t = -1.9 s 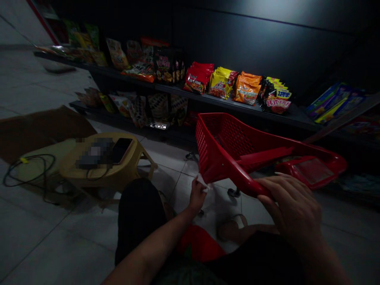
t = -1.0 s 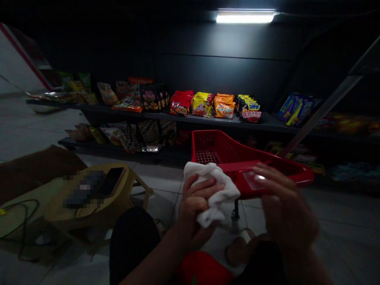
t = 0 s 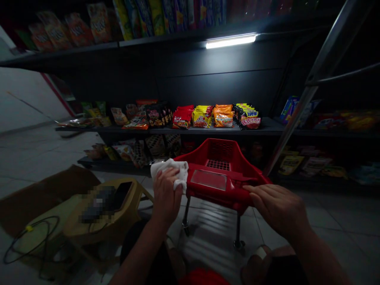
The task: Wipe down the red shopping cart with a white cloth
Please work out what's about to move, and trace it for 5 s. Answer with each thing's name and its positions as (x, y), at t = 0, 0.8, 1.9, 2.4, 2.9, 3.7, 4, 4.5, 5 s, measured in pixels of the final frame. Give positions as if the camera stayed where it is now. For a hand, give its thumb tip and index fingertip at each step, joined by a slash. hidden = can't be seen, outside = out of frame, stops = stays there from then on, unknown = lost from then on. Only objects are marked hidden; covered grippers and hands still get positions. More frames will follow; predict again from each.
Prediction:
red shopping cart: (217, 173) hidden (210, 173) (211, 172) (213, 174) (212, 174) (205, 166) (207, 173) (205, 177)
white cloth: (170, 172) (207, 179) (164, 161) (206, 169) (176, 160) (180, 158) (209, 190) (196, 186) (216, 185)
left hand: (183, 187)/(186, 180) (222, 200)/(223, 194) (166, 168)/(175, 163) (212, 170)/(211, 171) (189, 161)/(187, 162) (184, 154)/(186, 160) (219, 216)/(235, 204) (211, 220)/(219, 201) (196, 175)/(203, 149)

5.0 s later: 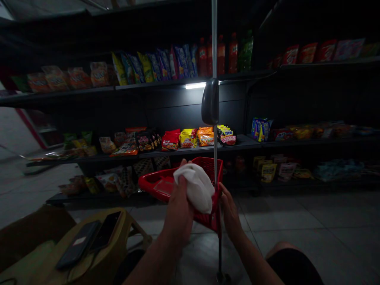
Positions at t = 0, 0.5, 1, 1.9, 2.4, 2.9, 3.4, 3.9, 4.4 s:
red shopping cart: (193, 188) (187, 190) (187, 194) (209, 191) (227, 190) (219, 187) (213, 186) stops
white cloth: (197, 186) (217, 162) (195, 174) (160, 193) (200, 190) (184, 186) (193, 192) (162, 179) (172, 184)
left hand: (184, 180)/(187, 164) (214, 147)/(214, 144) unknown
right hand: (225, 198)/(222, 186) (216, 200)/(213, 187) (203, 196)/(201, 193) (199, 197)/(205, 199) (208, 193)/(211, 196) (229, 202)/(233, 206) (220, 205)/(221, 207) stops

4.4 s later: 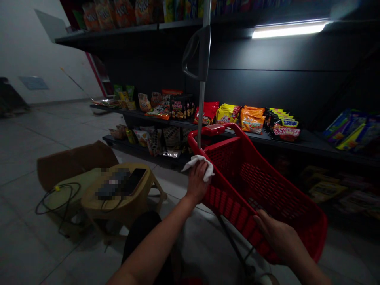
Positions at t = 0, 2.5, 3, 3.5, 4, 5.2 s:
white cloth: (200, 165) (193, 198) (201, 182) (199, 184) hidden (219, 187)
left hand: (210, 176)/(209, 164) (197, 202)/(194, 188) (202, 190)/(203, 177) (203, 190)/(202, 180) unknown
right hand: (257, 219)/(257, 220) (262, 229)/(256, 226) (262, 229)/(255, 225) (270, 237)/(257, 229) (267, 234)/(259, 229) (264, 228)/(260, 227)

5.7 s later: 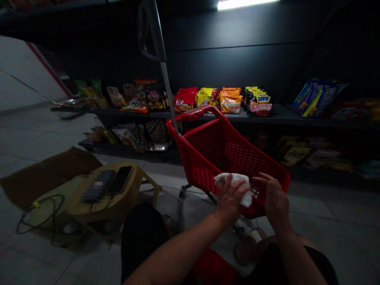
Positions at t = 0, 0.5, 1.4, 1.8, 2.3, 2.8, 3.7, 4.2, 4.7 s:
white cloth: (235, 186) (223, 177) (229, 190) (189, 162) (205, 179) (197, 177) (206, 181) (200, 181) (202, 181)
left hand: (237, 194)/(244, 184) (225, 186)/(232, 177) (227, 196)/(236, 189) (192, 173)/(196, 162) (203, 188)/(209, 178) (197, 185)/(197, 176) (208, 191)/(206, 181) (205, 188)/(201, 179) (207, 190)/(202, 179)
right hand: (271, 184)/(258, 179) (260, 180)/(250, 178) (257, 181)/(248, 181) (256, 181)/(249, 182) (253, 182)/(248, 185) (244, 184)/(240, 188) (242, 185)/(239, 189) (240, 185)/(238, 189) (236, 192)/(236, 190)

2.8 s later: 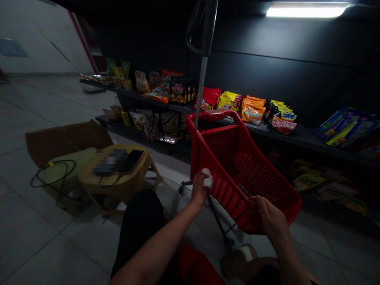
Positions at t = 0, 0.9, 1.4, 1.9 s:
white cloth: (207, 177) (214, 184) (208, 182) (210, 183)
left hand: (205, 186)/(208, 177) (214, 194)/(214, 184) (211, 191)/(209, 180) (213, 193)/(211, 181)
right hand: (258, 198)/(251, 200) (256, 197)/(250, 201) (254, 198)/(249, 201) (248, 203)/(246, 201)

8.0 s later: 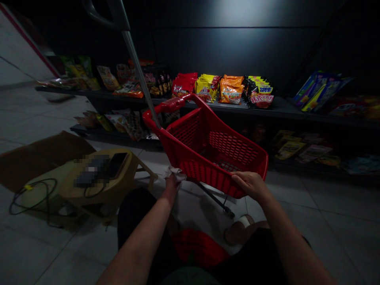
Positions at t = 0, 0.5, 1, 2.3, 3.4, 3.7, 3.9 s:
red shopping cart: (205, 145) (198, 148) (194, 147) (206, 150) (202, 145) (200, 151) (202, 152)
white cloth: (176, 174) (182, 181) (189, 189) (193, 157) (245, 206) (236, 228) (228, 228)
right hand: (233, 177)/(228, 177) (231, 178)/(226, 179) (225, 178)/(222, 179) (238, 175)/(239, 186) (243, 175)/(243, 187) (243, 189)/(243, 200) (238, 193)/(239, 203)

